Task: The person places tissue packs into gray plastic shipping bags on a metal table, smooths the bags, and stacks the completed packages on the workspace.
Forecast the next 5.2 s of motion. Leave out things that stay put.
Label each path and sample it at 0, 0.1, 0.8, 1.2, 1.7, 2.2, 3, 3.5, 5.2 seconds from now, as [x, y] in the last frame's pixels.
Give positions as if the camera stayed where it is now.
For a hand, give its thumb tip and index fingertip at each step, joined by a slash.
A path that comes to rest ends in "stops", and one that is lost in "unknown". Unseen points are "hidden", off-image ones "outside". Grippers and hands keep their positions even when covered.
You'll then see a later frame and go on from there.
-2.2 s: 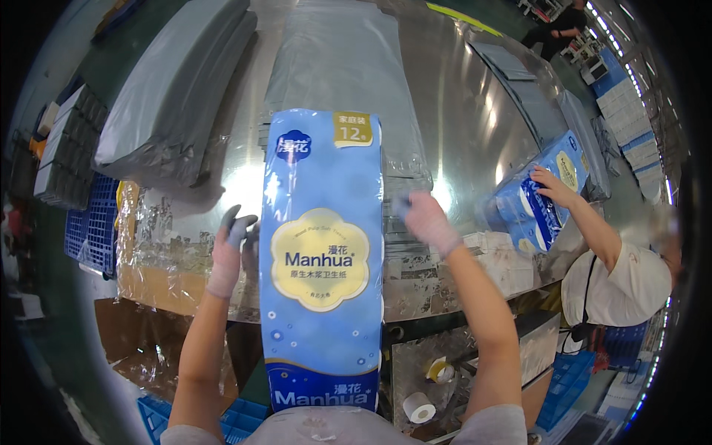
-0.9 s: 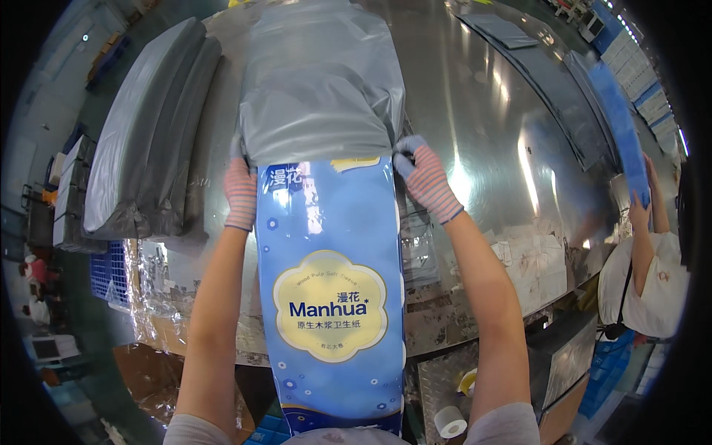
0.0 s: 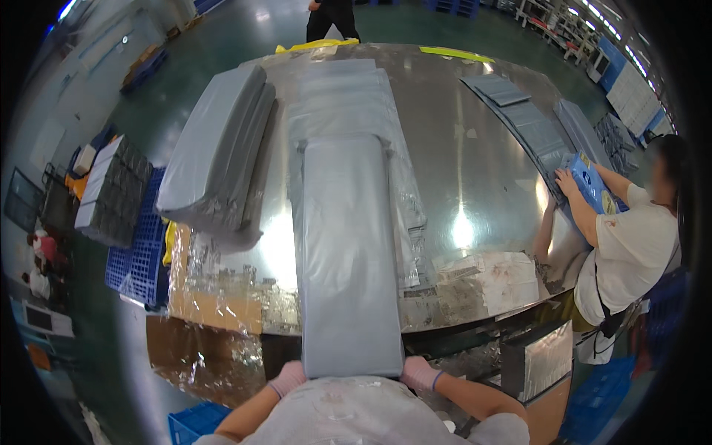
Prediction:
gray plastic shipping bag: [349, 250] [342, 245] [331, 240] [334, 240] [328, 243] [316, 247] stops
clear adhesive liner strip: hidden hidden hidden hidden [348, 332] [204, 359] [319, 367] [199, 347] hidden
left hand: [312, 374]/[312, 371] [324, 362]/[329, 354] [342, 339]/[341, 338] [387, 327]/[381, 323] [319, 341]/[319, 338] [217, 367]/[217, 365] [296, 378]/[304, 363] [211, 355]/[210, 350] [158, 422]/[150, 418]
right hand: [401, 376]/[400, 373] [390, 365]/[388, 360] [408, 320]/[410, 313] [400, 330]/[398, 327] [400, 330]/[395, 327] [387, 361]/[383, 357] [332, 378]/[330, 375] [334, 367]/[328, 361] [238, 364]/[224, 351]

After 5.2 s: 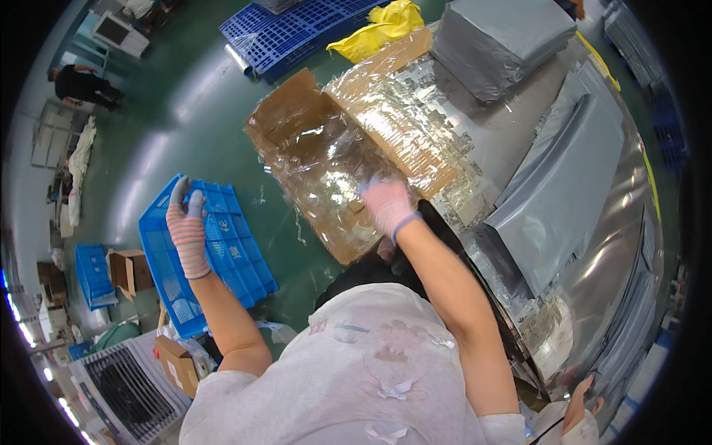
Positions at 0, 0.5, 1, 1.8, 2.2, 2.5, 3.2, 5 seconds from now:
gray plastic shipping bag: [562, 189] [562, 189] [560, 217] [559, 190] [565, 189] [558, 184] [583, 178] [518, 9]
left hand: [196, 190]/[187, 178] [283, 143]/[282, 124] [531, 226]/[552, 197] [474, 213]/[461, 202] [516, 170]/[516, 166] [529, 172]/[521, 184] [566, 191]/[555, 157] [552, 200]/[555, 177]
right hand: [376, 205]/[371, 179] [443, 337]/[452, 334] [512, 325]/[514, 327] [541, 276]/[537, 281] [555, 274]/[545, 267] [551, 252]/[543, 250] [582, 248]/[571, 238] [589, 185]/[593, 189]

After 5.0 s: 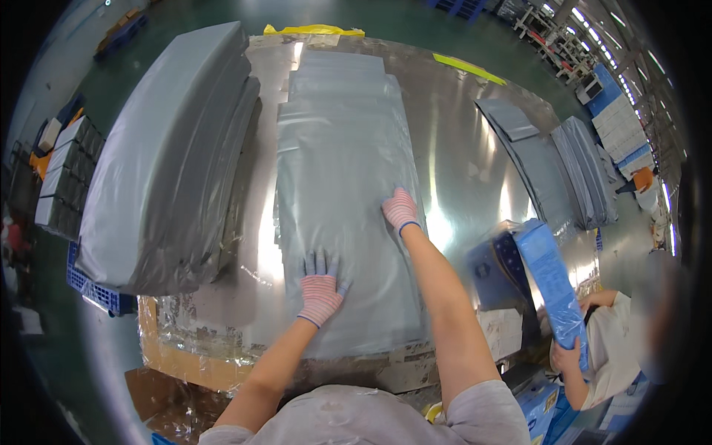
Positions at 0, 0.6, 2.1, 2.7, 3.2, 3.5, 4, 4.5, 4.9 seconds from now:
gray plastic shipping bag: [347, 222] [408, 183] [383, 172] stops
blue Manhua tissue pack: [540, 409] [540, 409] [540, 401] [464, 330] [447, 319] [446, 317] [427, 327] [374, 357] [362, 379]
left hand: [348, 283]/[334, 257] [350, 175]/[342, 152] [410, 340]/[403, 325] [415, 342]/[397, 317] [401, 292]/[387, 276] [392, 287]/[381, 270] [382, 364]/[375, 339] [300, 410]/[299, 394] [302, 431]/[302, 425]
right hand: [387, 198]/[397, 191] [419, 121]/[425, 116] [485, 370]/[484, 366] [411, 240]/[405, 231] [475, 302]/[472, 302] [480, 313]/[474, 313] [456, 324]/[452, 324] [380, 389]/[374, 385] [354, 444]/[353, 434]

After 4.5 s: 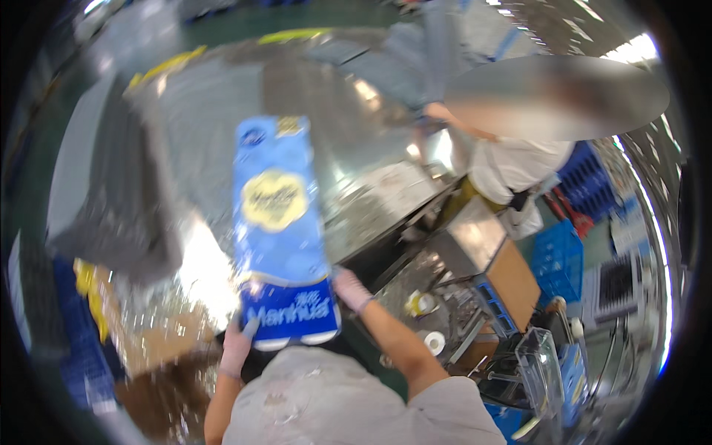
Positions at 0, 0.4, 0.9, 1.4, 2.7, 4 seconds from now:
gray plastic shipping bag: [211, 145] [211, 145] [211, 145] [211, 145] [216, 113] [249, 197]
blue Manhua tissue pack: [278, 222] [273, 243] [277, 245] [272, 240] [245, 217] hidden
left hand: [256, 322]/[252, 311] [275, 351]/[275, 348] [268, 354]/[272, 352] [251, 298]/[238, 286] [181, 168]/[178, 167] [267, 315]/[267, 316]
right hand: [324, 277]/[320, 279] [337, 344]/[331, 336] [354, 336]/[350, 330] [319, 222]/[317, 224] [259, 138]/[259, 134] [309, 302]/[307, 305]

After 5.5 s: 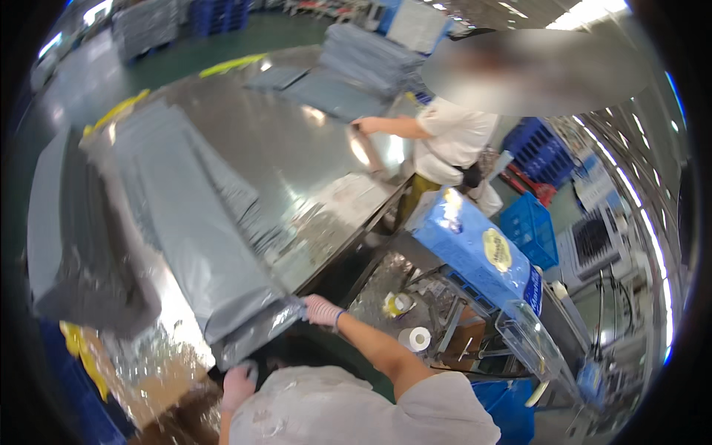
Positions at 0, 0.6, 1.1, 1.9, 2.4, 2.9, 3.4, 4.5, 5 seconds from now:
gray plastic shipping bag: [200, 245] [199, 267] [189, 275] [201, 279] [203, 279] [202, 276] [196, 282] [172, 293] [172, 293]
clear adhesive liner strip: hidden hidden hidden hidden hidden [289, 325] [278, 333] outside outside
left hand: [254, 383]/[253, 380] [289, 327]/[285, 324] [290, 334]/[284, 330] outside [274, 335]/[272, 330] [287, 332]/[284, 328] [275, 341]/[271, 334] outside outside/[176, 443]
right hand: [298, 320]/[294, 320] [302, 319]/[295, 315] [307, 319]/[294, 312] [307, 315]/[298, 301] [301, 318]/[290, 314] [300, 320]/[287, 315] [300, 322]/[288, 318] [315, 331]/[318, 334] [186, 444]/[172, 437]

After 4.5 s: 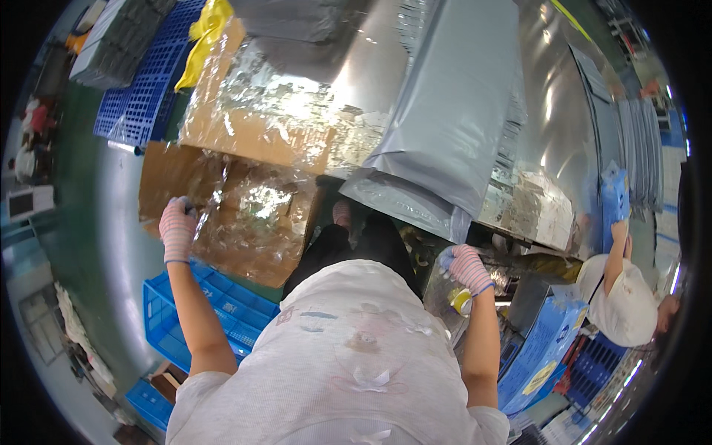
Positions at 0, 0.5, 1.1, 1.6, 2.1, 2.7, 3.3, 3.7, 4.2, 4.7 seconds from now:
gray plastic shipping bag: [451, 111] [451, 111] [451, 111] [451, 111] [472, 122] [458, 104] [454, 100] [453, 92] [462, 84] [461, 81]
clear adhesive liner strip: [195, 209] [213, 208] [256, 222] hidden hidden hidden hidden hidden hidden hidden
left hand: [193, 208]/[190, 206] [213, 205]/[216, 196] [153, 318]/[143, 317] [151, 223]/[140, 211] [415, 141]/[421, 103] [438, 170]/[469, 142] [257, 194]/[265, 188] [301, 187]/[305, 190] [365, 127]/[373, 138] [397, 105]/[394, 105]
right hand: [443, 258]/[439, 261] [226, 209]/[221, 186] [266, 233]/[255, 208] [375, 243]/[377, 228] [468, 261]/[472, 254] [476, 210]/[466, 206] [485, 191]/[475, 189] [485, 187]/[477, 188] [483, 179]/[475, 185] [484, 172]/[477, 165]

